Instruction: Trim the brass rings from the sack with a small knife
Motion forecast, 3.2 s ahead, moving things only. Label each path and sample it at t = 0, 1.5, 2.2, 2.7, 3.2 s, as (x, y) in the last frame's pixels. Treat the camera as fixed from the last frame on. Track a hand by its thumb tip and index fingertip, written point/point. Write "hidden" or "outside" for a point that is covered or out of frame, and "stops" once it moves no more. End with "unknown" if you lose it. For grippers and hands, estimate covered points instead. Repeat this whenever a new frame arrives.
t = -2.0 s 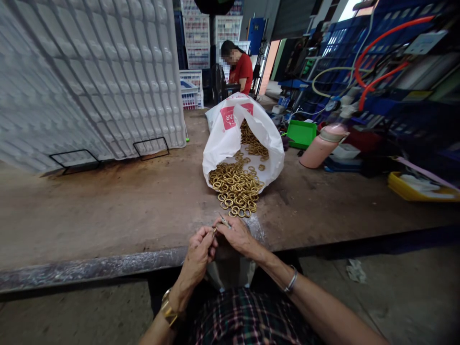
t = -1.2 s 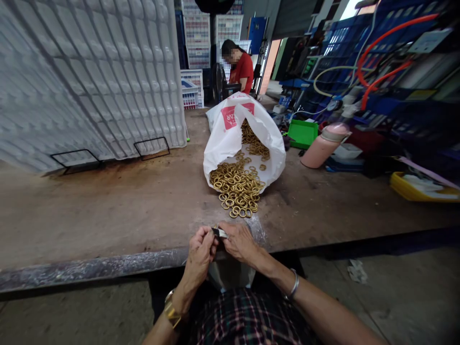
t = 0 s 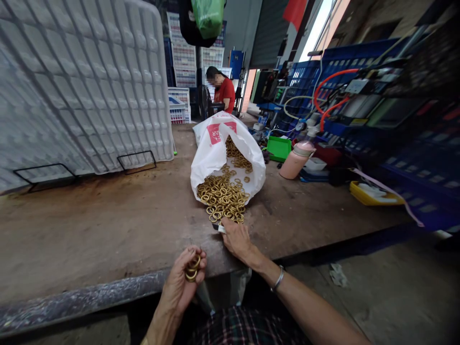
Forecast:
small knife with pale handle: (219, 228) (211, 237) (208, 250) (217, 238) (217, 239)
left hand: (197, 250)/(198, 250) (202, 246)/(203, 254) (201, 246)/(201, 255) (201, 252)/(202, 263) (192, 250)/(195, 249)
right hand: (225, 231)/(222, 226) (203, 239)/(206, 249) (211, 252)/(207, 252) (222, 241)/(217, 236) (223, 242)/(217, 237)

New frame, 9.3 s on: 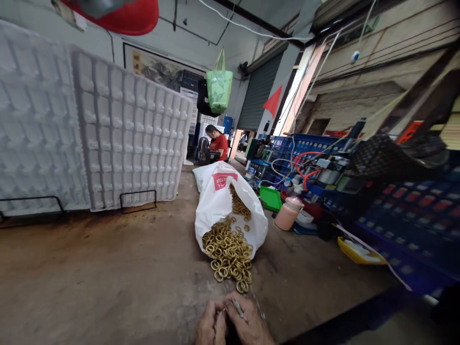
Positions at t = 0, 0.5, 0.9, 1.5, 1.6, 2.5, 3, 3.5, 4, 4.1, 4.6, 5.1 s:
small knife with pale handle: (238, 308) (249, 305) (257, 306) (247, 303) (249, 301) (230, 322) (243, 290) (250, 288) (242, 294) (243, 294) (240, 303) (232, 327)
handful of brass rings: hidden outside outside hidden hidden hidden outside outside (218, 341) (218, 342) hidden hidden
brass ring: (224, 309) (237, 320) (246, 321) (237, 317) (236, 314) (234, 313) (234, 328) hidden hidden hidden hidden hidden
brass ring: hidden hidden hidden hidden hidden hidden hidden (244, 286) (232, 319) stops
left hand: (226, 306)/(229, 317) (238, 322)/(238, 331) (247, 323)/(245, 333) (240, 316)/(240, 330) (239, 315)/(239, 329) (238, 319)/(237, 337) (236, 318)/(235, 330) (231, 317)/(226, 325) (231, 324)/(233, 315) (231, 324)/(234, 319) (235, 317)/(234, 334) (230, 317)/(230, 332)
right hand: (225, 300)/(224, 314) (236, 307)/(241, 327) (246, 308)/(246, 327) (237, 302)/(235, 319) (238, 299)/(233, 310) (241, 321)/(233, 315) (248, 294)/(244, 289) (250, 290)/(244, 288) (232, 306)/(228, 305) (232, 305)/(229, 309) (230, 308)/(234, 324) (236, 331)/(229, 331)

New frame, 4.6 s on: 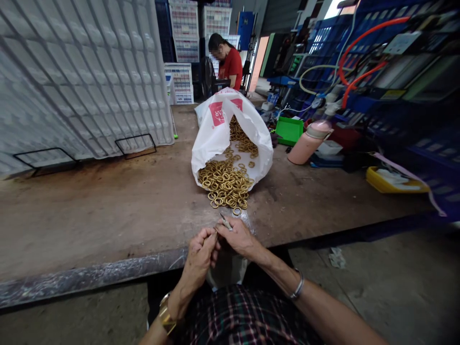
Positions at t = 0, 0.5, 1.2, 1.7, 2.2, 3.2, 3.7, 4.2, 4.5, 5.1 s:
small knife with pale handle: (226, 222) (221, 237) (230, 218) (239, 211) (239, 219) (227, 227) (228, 228) (226, 227) (225, 230) (221, 225)
handful of brass rings: hidden hidden (211, 260) (203, 254) (202, 254) (196, 244) (208, 253) (211, 252) (209, 251) (204, 254)
brass ring: (236, 211) (236, 211) hidden hidden (234, 218) (213, 234) (213, 235) (213, 236) (213, 234) (217, 242)
left hand: (217, 232)/(219, 241) (214, 231)/(216, 240) (215, 238)/(217, 246) (210, 236)/(211, 232) (210, 234)/(208, 237) (211, 231)/(212, 238) (213, 234)/(214, 240) (214, 235)/(215, 242) (213, 234)/(214, 244) (217, 242)/(217, 252)
right hand: (217, 226)/(220, 235) (225, 239)/(219, 239) (235, 224)/(231, 222) (239, 213)/(238, 208) (238, 220)/(235, 216) (218, 229)/(216, 231) (217, 228)/(216, 234) (215, 229)/(218, 238) (220, 232)/(217, 235) (226, 230)/(222, 227)

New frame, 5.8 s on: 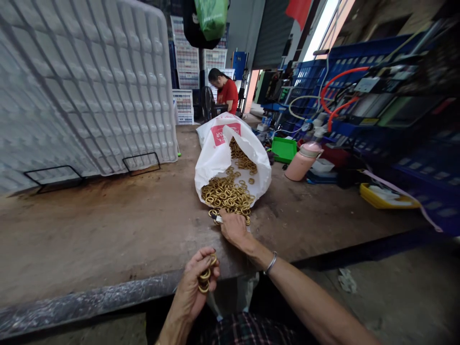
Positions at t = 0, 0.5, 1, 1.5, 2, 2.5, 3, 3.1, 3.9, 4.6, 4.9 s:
small knife with pale handle: (218, 218) (225, 235) (222, 241) (221, 242) (213, 253) (213, 251) (218, 222) (217, 221) (221, 235) (226, 244) (224, 236)
handful of brass rings: (206, 276) (200, 271) (194, 259) (203, 276) (201, 273) (204, 272) (202, 278) (202, 276) (199, 263) (207, 274) (209, 267)
brass ring: hidden (215, 237) (211, 247) (209, 248) (208, 248) (208, 248) (209, 257) (210, 257) hidden hidden hidden
brass ring: hidden hidden hidden hidden hidden hidden hidden hidden (216, 239) (218, 251) (215, 243)
left hand: (213, 256)/(212, 251) (204, 246)/(201, 251) (210, 246)/(211, 252) (209, 249)/(209, 255) (206, 248)/(208, 248) (208, 249)/(209, 251) (208, 250)/(207, 258) (208, 251)/(208, 258) (202, 248)/(201, 249) (215, 252)/(214, 249) (215, 243)/(215, 242)
right hand: (225, 221)/(222, 217) (219, 235)/(216, 237) (212, 240)/(213, 249) (212, 242)/(211, 247) (219, 257)/(212, 253) (221, 253)/(214, 248) (222, 229)/(221, 221) (221, 227)/(221, 220) (219, 237)/(216, 235) (222, 247)/(216, 244) (218, 239)/(216, 242)

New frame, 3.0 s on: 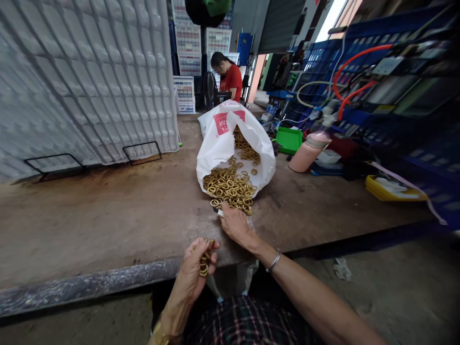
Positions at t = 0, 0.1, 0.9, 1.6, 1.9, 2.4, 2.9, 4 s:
small knife with pale handle: (219, 212) (219, 211) (223, 224) (227, 232) (226, 225) (228, 222) (228, 225) (226, 242)
handful of brass rings: (204, 264) (204, 262) (201, 250) (209, 260) (211, 254) (211, 248) (212, 248) (218, 261)
brass ring: hidden hidden (218, 227) (220, 239) (217, 231) (217, 229) (217, 230) (222, 241)
left hand: (210, 238)/(209, 246) (210, 238)/(210, 245) (204, 236)/(203, 237) (217, 240)/(216, 237) (217, 231)/(216, 231) (220, 228)/(219, 230) (219, 227)/(217, 234) (222, 241)/(221, 249)
right hand: (224, 218)/(223, 211) (223, 216)/(223, 210) (221, 226)/(218, 224) (224, 235)/(217, 233) (220, 227)/(218, 230) (219, 222)/(222, 230) (218, 224)/(222, 233) (232, 248)/(225, 245)

